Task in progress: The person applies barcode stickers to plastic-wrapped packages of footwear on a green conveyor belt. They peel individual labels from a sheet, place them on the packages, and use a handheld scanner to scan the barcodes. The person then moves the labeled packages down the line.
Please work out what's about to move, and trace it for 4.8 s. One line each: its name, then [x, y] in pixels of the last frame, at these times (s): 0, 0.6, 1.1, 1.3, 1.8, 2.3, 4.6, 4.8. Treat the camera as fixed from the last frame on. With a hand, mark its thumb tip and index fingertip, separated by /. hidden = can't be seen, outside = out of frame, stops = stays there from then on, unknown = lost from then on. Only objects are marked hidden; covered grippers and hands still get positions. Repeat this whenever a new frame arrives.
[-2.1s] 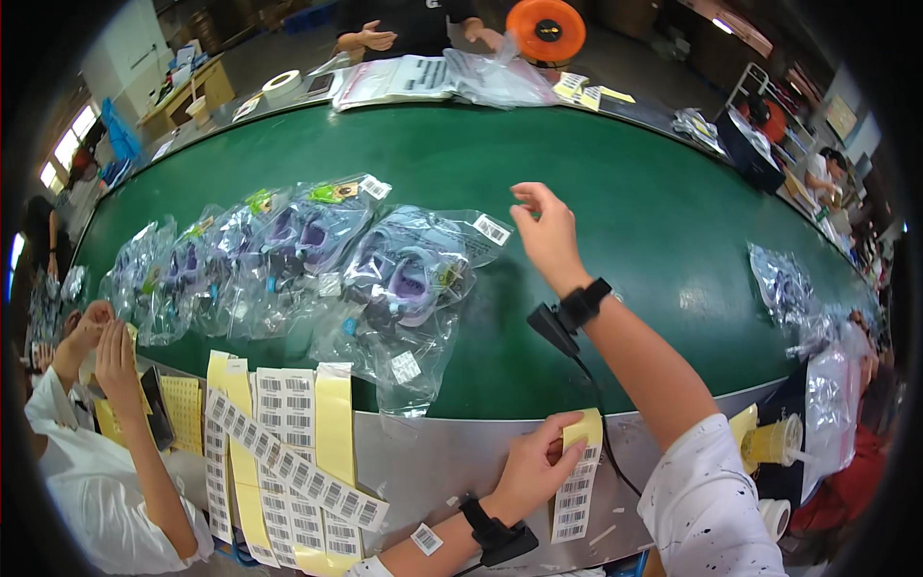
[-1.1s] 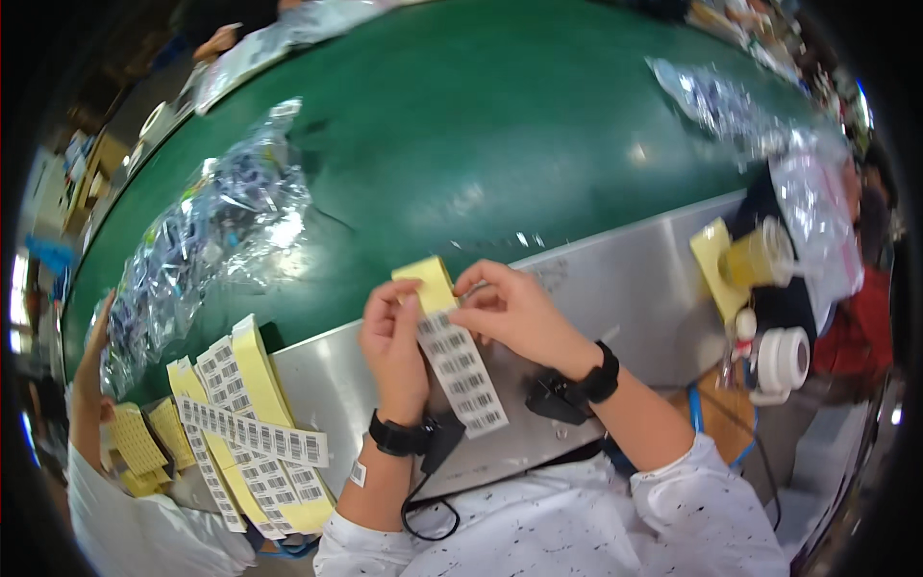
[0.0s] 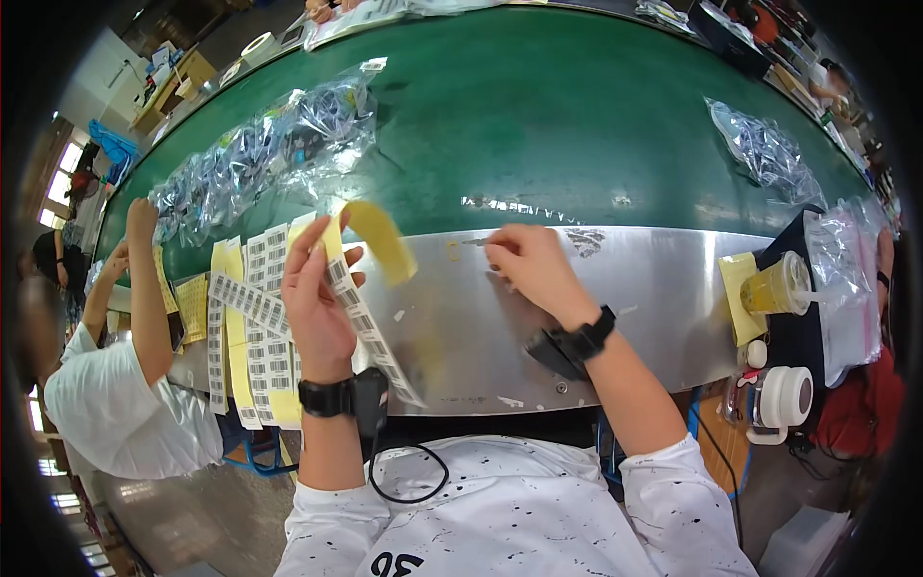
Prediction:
barcode label strip with yellow backing: [353, 303] [408, 329] [419, 331] [447, 322] [517, 260] [501, 262] [521, 285] [526, 286]
white barcode sticker: hidden hidden hidden hidden hidden [490, 193] [514, 34] outside
left hand: [321, 248]/[329, 220] [379, 271]/[383, 257] [389, 272]/[398, 259] [400, 260]/[410, 246] [489, 216]/[495, 202] [488, 232]/[493, 219] [510, 256]/[516, 233] [520, 267]/[527, 246]
right hand: [486, 248]/[493, 253] [565, 268]/[560, 272] [524, 301]/[519, 295] [440, 301]/[444, 290] [519, 223]/[511, 231] [519, 225]/[517, 222] [538, 101]/[526, 62] [468, 87]/[459, 30]

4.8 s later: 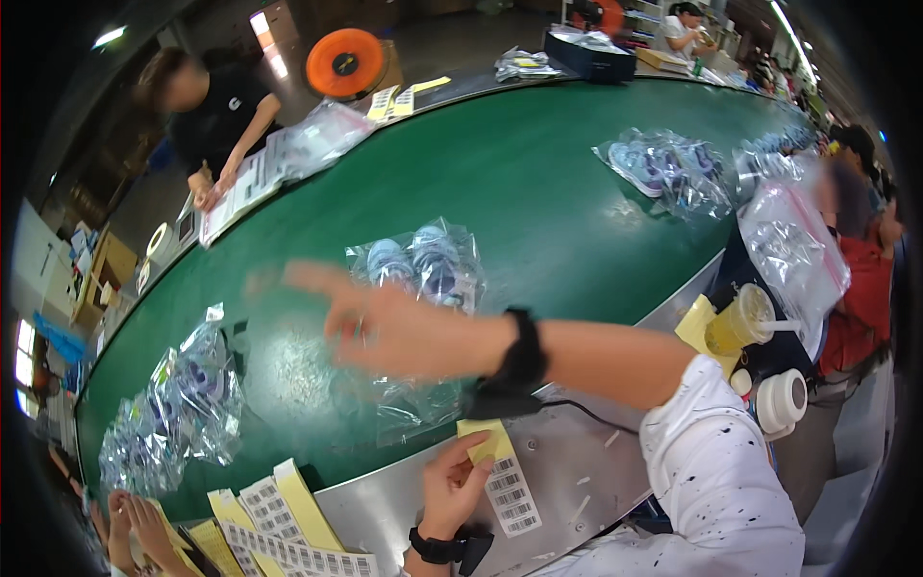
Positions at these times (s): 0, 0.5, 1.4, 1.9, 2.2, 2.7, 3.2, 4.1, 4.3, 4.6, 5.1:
barcode label strip with yellow backing: [502, 476] [502, 469] [503, 467] [500, 467] [508, 460] [498, 447] [499, 447] [507, 441] [506, 440] [509, 442] [502, 433]
bagged pair of blue shoes: [421, 303] [414, 319] [406, 317] [286, 374] stops
bagged pair of blue shoes: [645, 166] [645, 166] [645, 166] [623, 162] [624, 171] [343, 351] stops
white barcode sticker: [263, 281] [470, 188] [450, 230] [447, 236] [447, 236] hidden hidden hidden hidden hidden hidden
white barcode sticker: hidden hidden hidden hidden hidden hidden [478, 441] [481, 431] [486, 430] [491, 436] [453, 357]
left hand: [489, 462]/[486, 437] [492, 458]/[485, 432] [496, 457]/[489, 432] [488, 454]/[484, 430] [501, 446]/[494, 421] [456, 426]/[455, 406] [485, 438]/[480, 415] [503, 439]/[492, 412] [501, 436]/[496, 416] [507, 435]/[503, 416] [506, 432]/[490, 401]
right hand: [358, 323]/[318, 260] [461, 231]/[477, 192] [460, 226]/[464, 221] [615, 173]/[613, 164] [625, 193]/[621, 179] [371, 340]/[353, 315] [508, 430]/[514, 432] [519, 416]/[517, 411] [507, 412]/[506, 404] [517, 415]/[517, 407] [504, 420]/[503, 414]

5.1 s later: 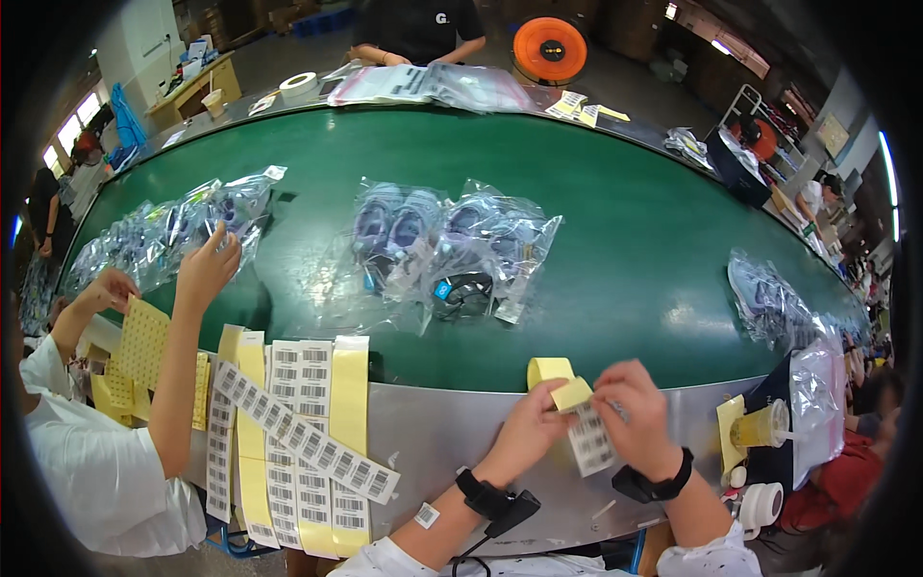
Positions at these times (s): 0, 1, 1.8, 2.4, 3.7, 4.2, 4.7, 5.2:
barcode label strip with yellow backing: [577, 411] [548, 393] [542, 392] [537, 384] [574, 425] [553, 408] [570, 397] [568, 399]
bagged pair of blue shoes: [493, 248] [466, 247] [470, 247] [463, 240] [451, 242] stops
bagged pair of blue shoes: [764, 296] [764, 296] [764, 296] [764, 296] [738, 284] [551, 269] stops
white barcode sticker: [583, 324] [575, 203] [547, 228] [545, 213] [515, 220] stops
left hand: [572, 415]/[568, 382] [541, 385]/[535, 362] [523, 379]/[523, 357] [510, 369]/[514, 353] [560, 423]/[562, 398] [538, 394]/[532, 372] [569, 401]/[568, 372] [569, 417]/[564, 382]
right hand: [596, 396]/[601, 390] [535, 241]/[565, 215] [530, 231]/[535, 235] [533, 222]/[539, 225] [720, 305]/[723, 296] [604, 324]/[601, 305] [587, 402]/[587, 406] [589, 401]/[594, 397]

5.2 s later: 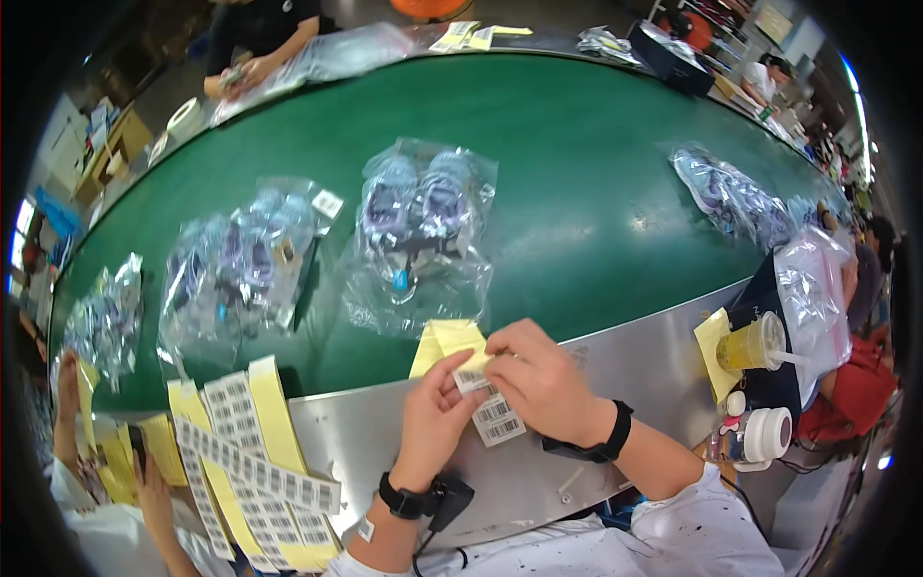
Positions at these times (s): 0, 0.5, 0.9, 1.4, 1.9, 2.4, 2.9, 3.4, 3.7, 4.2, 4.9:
barcode label strip with yellow backing: [473, 375] [479, 370] [482, 372] [468, 366] [477, 361] [483, 360] [485, 361] [480, 349] [484, 351] [493, 357] [494, 344]
bagged pair of blue shoes: [421, 231] [421, 231] [405, 233] [370, 238] stops
bagged pair of blue shoes with green tag: [721, 192] [721, 192] [721, 192] [721, 192] [677, 181] [470, 198] [470, 198] [470, 198] [470, 198] [459, 208] [421, 216]
white barcode sticker: [473, 378] [487, 161] [468, 170] [453, 171] [453, 171] hidden hidden hidden hidden hidden hidden
white barcode sticker: hidden hidden hidden hidden hidden hidden [511, 383] [547, 156] [493, 139] [474, 147] [460, 139]
left hand: [484, 393]/[472, 352] [485, 391]/[482, 367] [486, 397]/[484, 373] [474, 381]/[461, 347] [486, 385]/[475, 348] [498, 379]/[493, 354] [509, 384]/[506, 362] [505, 385]/[488, 349] [507, 393]/[492, 359] [509, 407]/[498, 371] [510, 388]/[499, 360]
right hand: [496, 375]/[498, 371] [493, 160]/[494, 164] [471, 169]/[474, 169] [573, 161]/[574, 159] [657, 196]/[652, 194] [512, 356]/[504, 343] [535, 377]/[535, 370] [565, 163]/[566, 161] [500, 136]/[503, 140] [481, 146]/[480, 148] [714, 221]/[714, 218]

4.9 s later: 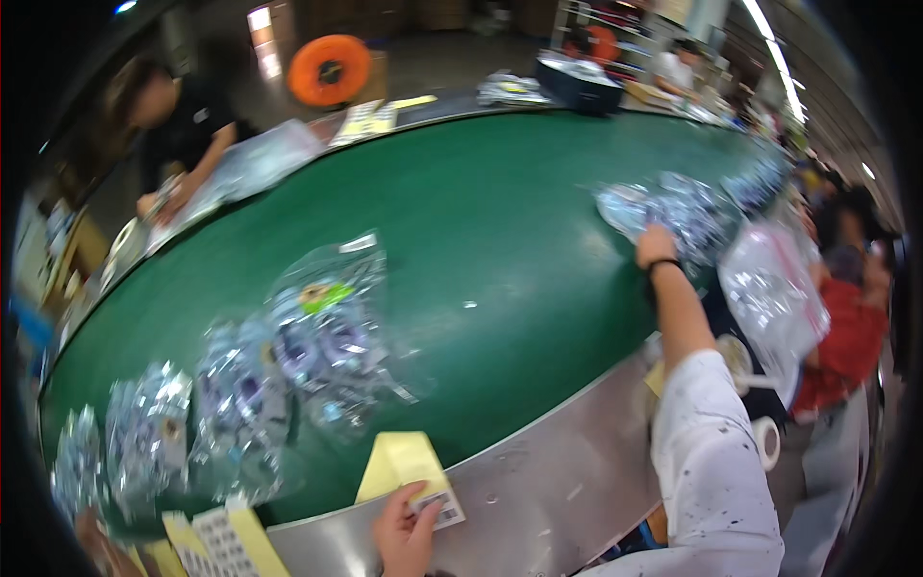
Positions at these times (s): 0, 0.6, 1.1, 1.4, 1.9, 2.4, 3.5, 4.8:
barcode label strip with yellow backing: [408, 469] [401, 472] [412, 474] [415, 465] [415, 457] [408, 457] [410, 449] [390, 445]
bagged pair of blue shoes: [649, 216] [294, 372] stops
white barcode sticker: hidden [433, 479] [457, 465] [460, 473] [462, 479] [422, 243] [343, 257] [343, 257]
white barcode sticker: hidden hidden [447, 517] [452, 514] [451, 508] [450, 492] [457, 488] hidden
left hand: [435, 508]/[418, 483] [428, 499]/[420, 481] [439, 499]/[433, 482] [446, 496]/[437, 479] [449, 495]/[439, 477] [452, 497]/[431, 469] [446, 493]/[425, 463] [465, 473]/[461, 457]
right hand: [641, 241]/[641, 237] [438, 467]/[427, 454] [460, 485]/[456, 477] [462, 485]/[459, 479] [460, 478]/[460, 474] [425, 244]/[426, 250] [581, 216]/[587, 213] [486, 463]/[481, 458]

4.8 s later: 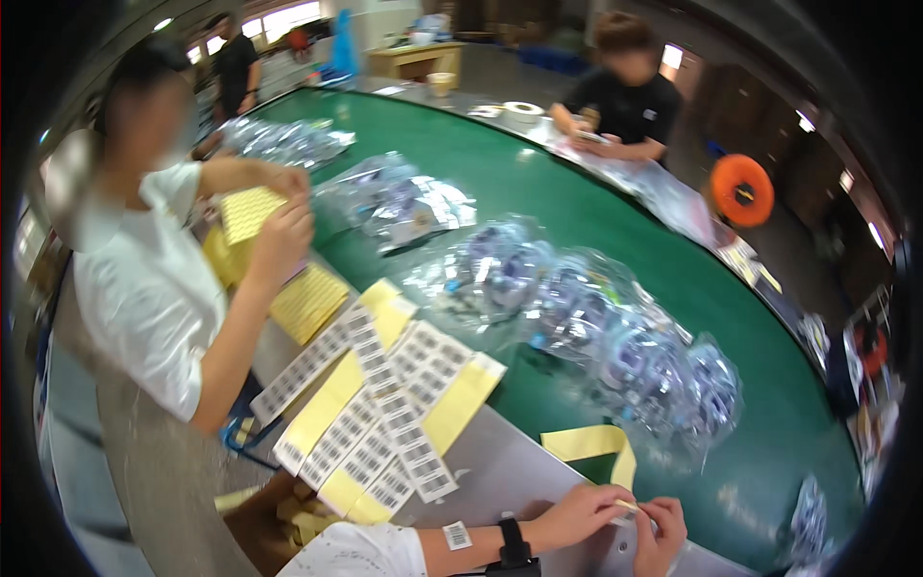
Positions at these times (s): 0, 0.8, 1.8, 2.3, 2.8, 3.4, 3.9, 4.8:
barcode label strip with yellow backing: [609, 444] [603, 438] [586, 443] [583, 451] [575, 447] [571, 453] [593, 429] [290, 512]
bagged pair of blue shoes with green tag: [710, 392] [710, 392] [710, 392] [710, 392] [710, 392] [665, 375] [653, 355] [653, 355]
white barcode sticker: hidden hidden [622, 505] [629, 515] [719, 377] [693, 375] [719, 383] hidden
left hand: [625, 508]/[630, 497] [623, 510]/[624, 504] [598, 517]/[611, 501] [598, 510]/[605, 497] [598, 509]/[607, 493] [598, 515]/[605, 497] [615, 508]/[618, 501] [293, 544]/[283, 546]
right hand: [641, 515]/[643, 509] [637, 523]/[638, 516] [634, 517]/[639, 513] [635, 526]/[642, 525] [723, 380]/[723, 384] [695, 378]/[703, 382] [713, 511]/[700, 520] outside/[622, 574]

